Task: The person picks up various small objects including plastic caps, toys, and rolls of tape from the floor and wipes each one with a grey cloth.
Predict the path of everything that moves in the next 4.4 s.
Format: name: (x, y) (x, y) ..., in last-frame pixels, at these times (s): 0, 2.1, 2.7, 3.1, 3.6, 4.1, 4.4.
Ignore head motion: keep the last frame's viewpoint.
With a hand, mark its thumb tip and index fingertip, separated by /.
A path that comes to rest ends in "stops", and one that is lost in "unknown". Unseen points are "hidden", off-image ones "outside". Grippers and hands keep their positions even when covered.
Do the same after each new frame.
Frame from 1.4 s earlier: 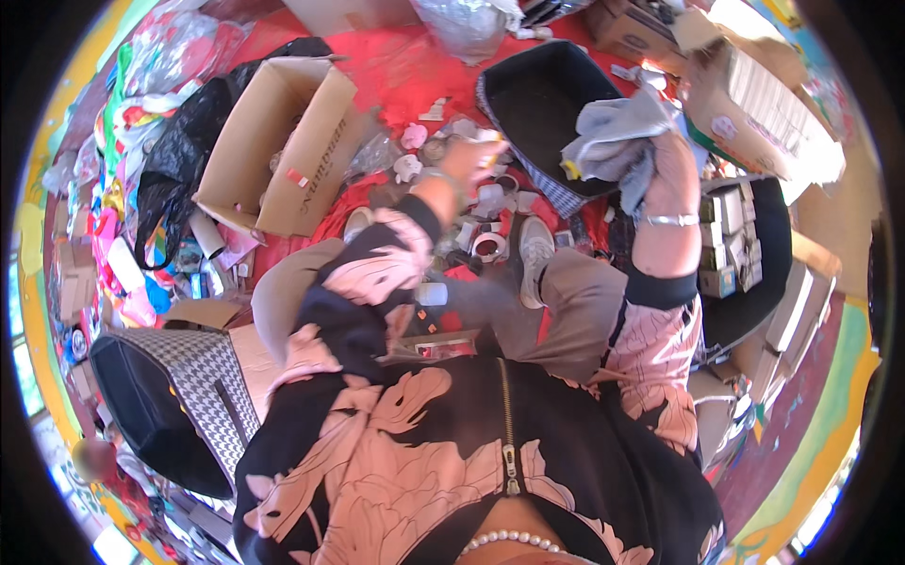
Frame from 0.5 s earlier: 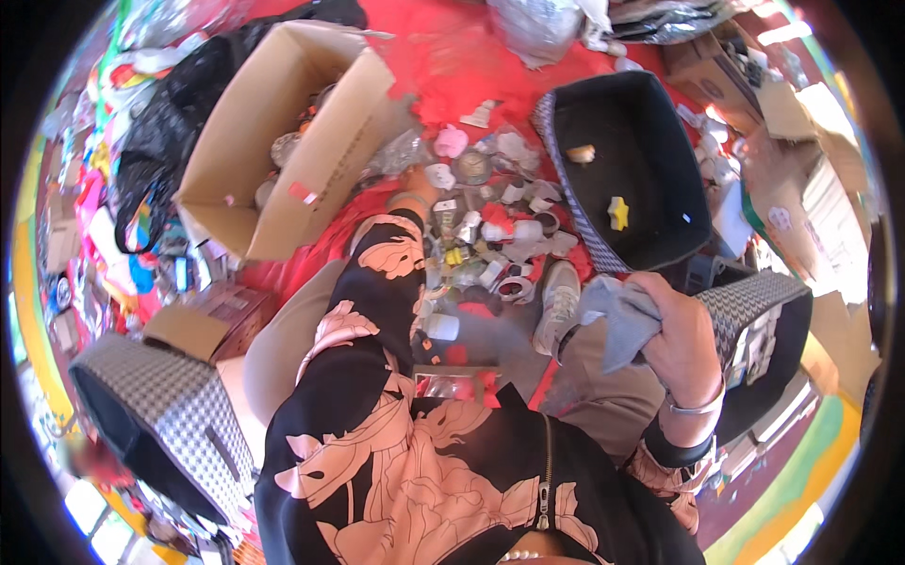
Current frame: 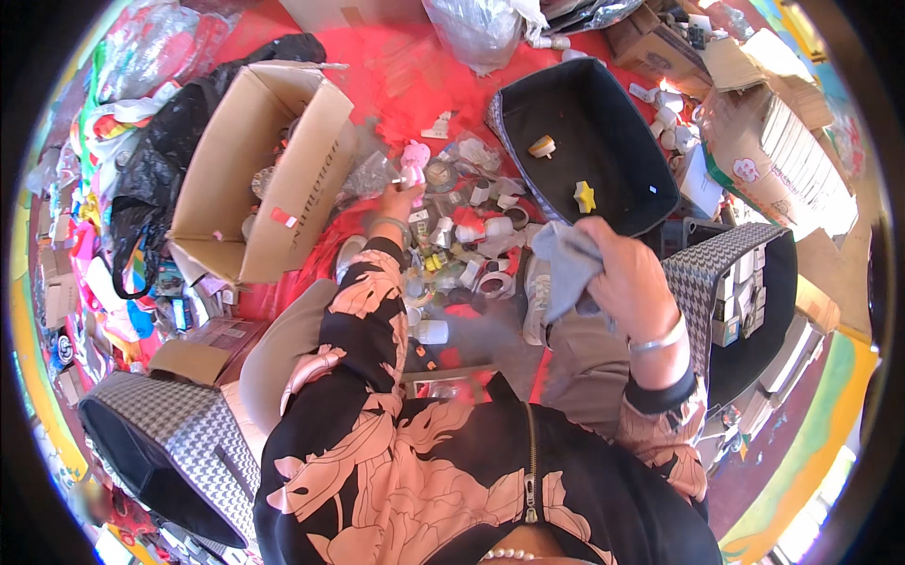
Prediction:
grey cloth: (566, 263) (562, 159) (562, 203) (594, 152) (548, 186) (474, 224) (575, 166)
white toy with pink rim: (412, 174) (455, 147) (514, 221) (456, 177) (496, 233) (456, 171) (510, 201)
left hand: (423, 185)/(415, 177) (442, 184)/(417, 95) (493, 229)/(533, 158) (456, 173)/(461, 130) (479, 185)/(518, 171) (427, 150)/(478, 135) (427, 151)/(519, 145)
right hand: (594, 266)/(585, 231) (636, 129)/(588, 95) (564, 171)/(562, 134) (639, 117)/(609, 92) (543, 168)/(550, 123) (482, 196)/(499, 113) (573, 132)/(573, 104)

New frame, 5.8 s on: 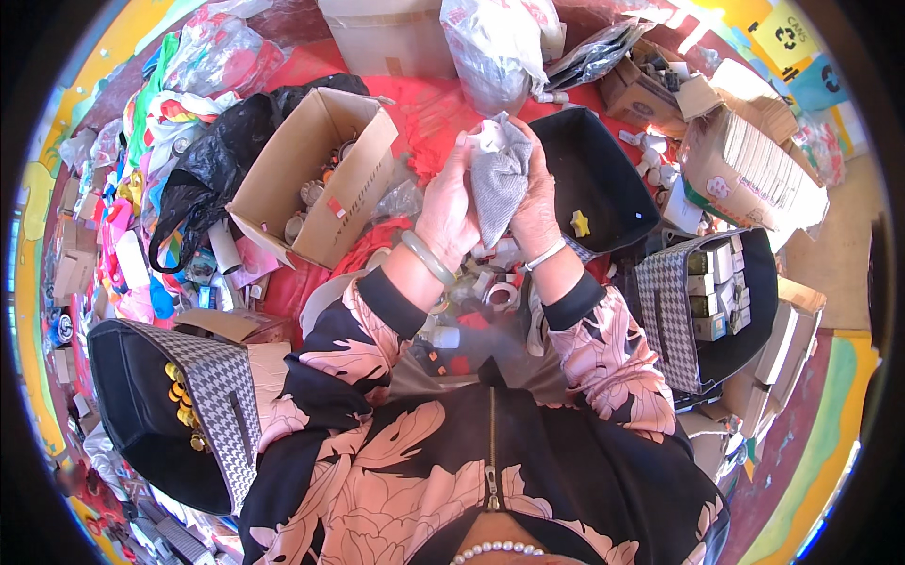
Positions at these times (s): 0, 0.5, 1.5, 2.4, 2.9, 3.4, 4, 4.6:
grey cloth: (499, 178) (546, 165) (543, 180) (557, 172) (537, 192) (521, 325) (566, 288) (574, 265)
white toy with pink rim: (485, 137) (492, 151) (513, 152) (491, 139) (496, 178) (516, 216) (568, 149) (568, 149)
left hand: (455, 134)/(488, 131) (463, 132)/(497, 124) (492, 149)/(506, 133) (444, 120)/(499, 131) (484, 156)/(514, 163) (530, 209)/(534, 209) (484, 184)/(478, 190) (451, 194)/(427, 184)
right hand: (518, 151)/(511, 117) (511, 144)/(513, 112) (564, 141)/(536, 125) (518, 153)/(529, 112) (538, 157)/(529, 140) (535, 303)/(516, 284) (556, 292)/(559, 257) (560, 277)/(564, 246)

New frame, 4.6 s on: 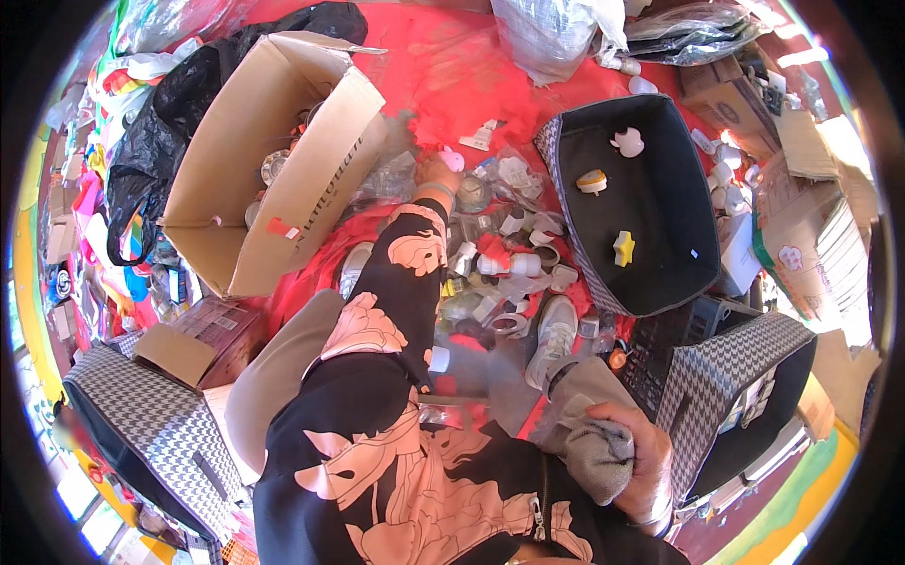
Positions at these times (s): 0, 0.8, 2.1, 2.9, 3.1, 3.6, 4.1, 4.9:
grey cloth: (597, 452) (730, 483) (600, 366) (599, 380) (615, 381) (597, 413) (579, 468) (545, 495)
pink plastic toy: (451, 160) (654, 501) (520, 539) (503, 536) (530, 561) outside outside outside
left hand: (464, 174)/(433, 154) (595, 367)/(669, 340) (531, 393)/(534, 361) (531, 397)/(524, 369) (542, 414)/(562, 415) (514, 439)/(555, 384) (514, 485)/(493, 449) (521, 449)/(494, 420)
right hand: (572, 458)/(597, 412) (652, 504)/(715, 472) (588, 332)/(590, 257) (651, 341)/(610, 284) (654, 337)/(621, 284) (644, 367)/(599, 318) (610, 464)/(586, 312) (514, 484)/(608, 372)

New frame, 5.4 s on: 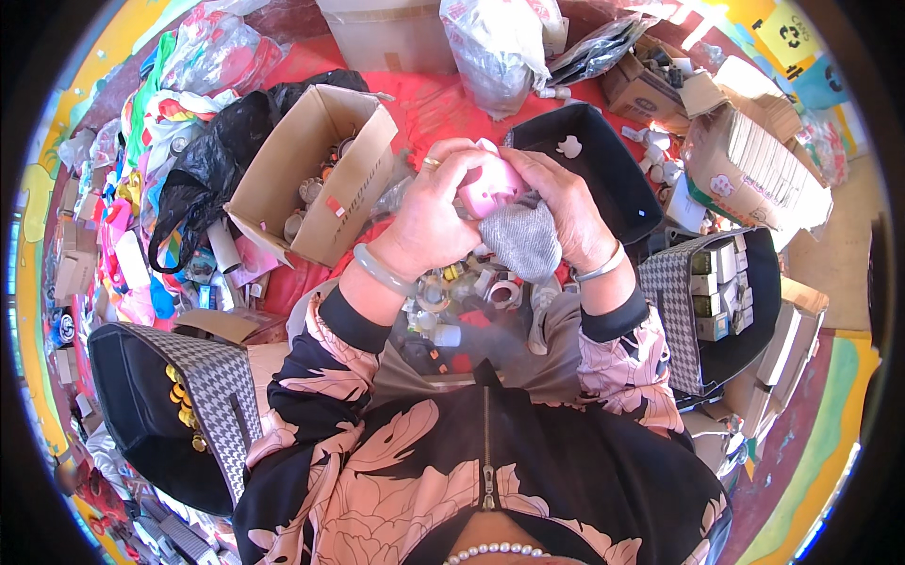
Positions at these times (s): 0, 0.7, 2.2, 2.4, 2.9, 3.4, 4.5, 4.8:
grey cloth: (522, 237) (567, 213) (549, 197) (546, 187) (529, 196) (527, 196) (561, 163) (497, 177)
pink plastic toy: (489, 182) (487, 171) (504, 185) (505, 186) (484, 165) (497, 171) (464, 147) (478, 165)
left hand: (496, 212)/(492, 158) (500, 213)/(476, 142) (515, 217)/(505, 143) (516, 221)/(510, 145) (504, 187)/(473, 137) (494, 191)/(485, 152) (458, 145)/(470, 134) (450, 147)/(499, 155)
right hand: (505, 210)/(507, 150) (551, 167)/(529, 132) (541, 162)/(518, 136) (534, 164)/(525, 138) (532, 157)/(508, 131) (529, 165)/(516, 133) (570, 140)/(573, 122) (486, 172)/(511, 130)

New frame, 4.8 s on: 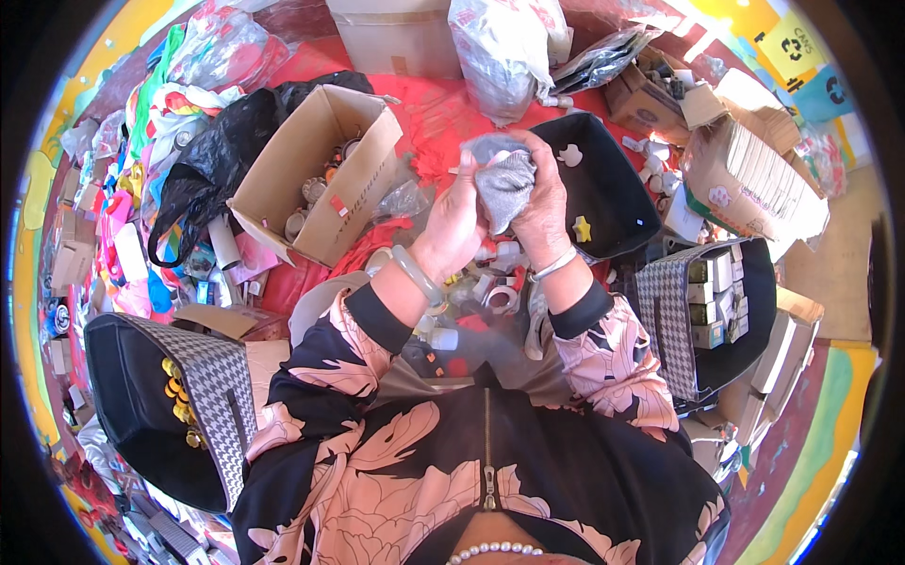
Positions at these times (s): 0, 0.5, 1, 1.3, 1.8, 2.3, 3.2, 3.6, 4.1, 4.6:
grey cloth: (502, 181) (548, 160) (470, 201) (486, 204) (556, 177) (472, 208) (492, 171) (470, 190) (477, 196) (525, 163)
pink plastic toy: (486, 168) (506, 197) (475, 169) (478, 173) (483, 180) (474, 171) (457, 153) (446, 149) (457, 140) (466, 146)
left hand: (457, 150)/(505, 160) (480, 157)/(509, 172) (457, 153)/(486, 158) (463, 153)/(491, 163) (453, 140)/(488, 170) (440, 136)/(475, 145) (426, 127)/(441, 147) (426, 128)/(441, 140) (433, 129)/(441, 109) (425, 121)/(473, 117)
right hand: (492, 176)/(517, 136) (549, 153)/(557, 127) (471, 194)/(474, 153) (488, 194)/(487, 164) (566, 160)/(571, 134) (459, 220)/(460, 146) (498, 181)/(509, 135) (464, 191)/(470, 153) (478, 180)/(485, 154) (532, 156)/(541, 118)

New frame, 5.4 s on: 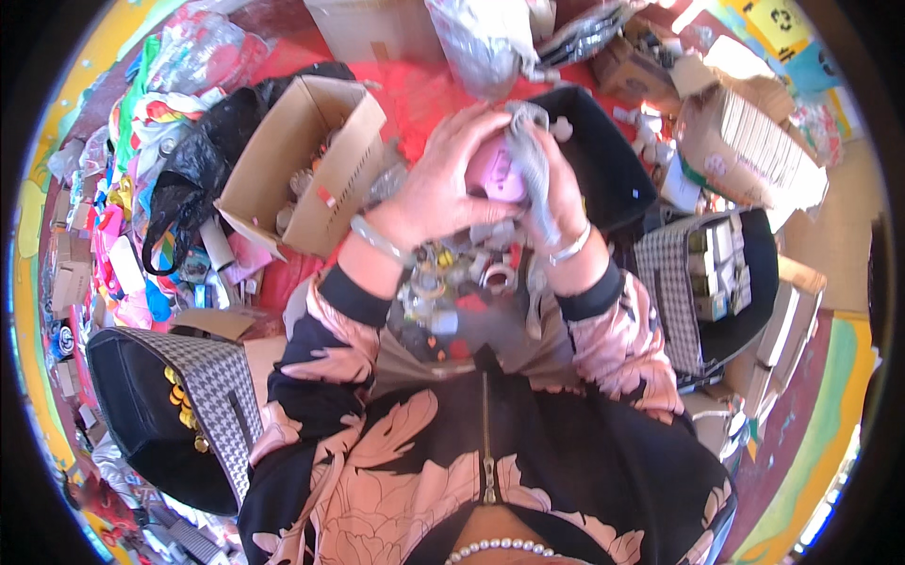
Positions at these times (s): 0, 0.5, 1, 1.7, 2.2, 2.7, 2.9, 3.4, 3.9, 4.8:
grey cloth: (532, 167) (598, 154) (638, 183) (649, 206) (637, 215) (632, 224) (637, 220) (614, 212) (585, 148) (536, 135)
pink plastic toy: (499, 168) (416, 110) (571, 186) (571, 144) (571, 144) (571, 144) (571, 144) (571, 144) hidden hidden
clear printed plastic packet: hidden (483, 169) (483, 169) (483, 169) (483, 169) (483, 169) (479, 167) (464, 170) (479, 128) (441, 146)
left hand: (512, 210)/(506, 117) (406, 92)/(429, 96) (576, 179)/(580, 185) (470, 210)/(470, 202) (448, 209)/(452, 199) (484, 185)/(486, 173) (496, 183)/(500, 171) (455, 154)/(466, 151) (442, 101)/(493, 96) (419, 126)/(458, 115)
right hand: (540, 125)/(513, 123) (652, 133)/(637, 120) (691, 161)/(676, 145) (702, 190)/(687, 171) (683, 188)/(665, 172) (670, 200)/(653, 185) (667, 199)/(651, 186) (653, 178)/(634, 163) (583, 168)/(581, 117) (578, 102)/(556, 93)

